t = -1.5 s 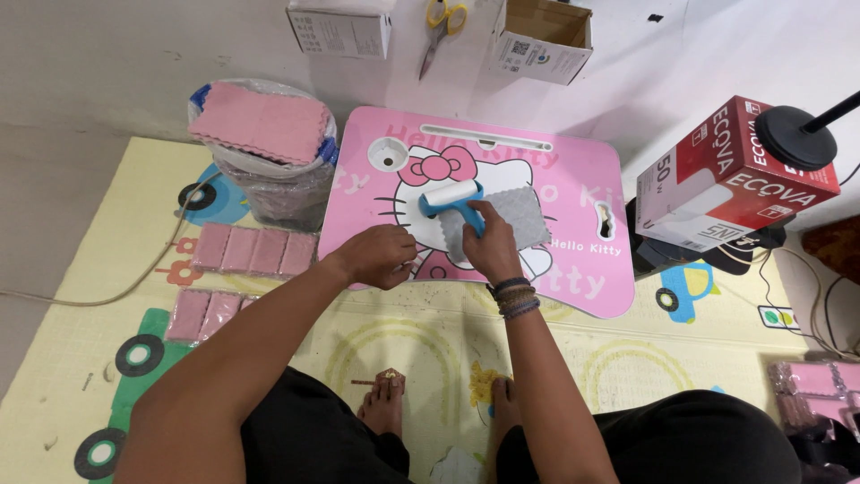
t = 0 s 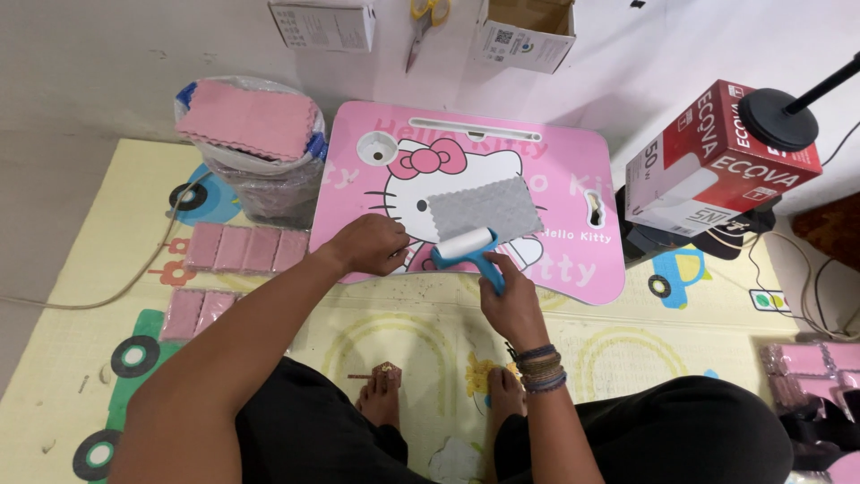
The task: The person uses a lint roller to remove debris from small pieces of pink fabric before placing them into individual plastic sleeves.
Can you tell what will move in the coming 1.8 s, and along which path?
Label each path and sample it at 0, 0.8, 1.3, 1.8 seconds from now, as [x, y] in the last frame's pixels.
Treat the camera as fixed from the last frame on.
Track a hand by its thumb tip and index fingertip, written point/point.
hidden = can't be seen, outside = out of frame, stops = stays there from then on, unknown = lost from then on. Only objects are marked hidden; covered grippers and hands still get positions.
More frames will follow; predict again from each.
lint roller with blue handle: [468, 250] [476, 184] [505, 242] [498, 191]
left hand: [404, 253]/[391, 251] [422, 289]/[453, 264] stops
right hand: [483, 283]/[483, 258] [491, 211]/[491, 190] [524, 268]/[524, 246] [511, 216]/[512, 194]

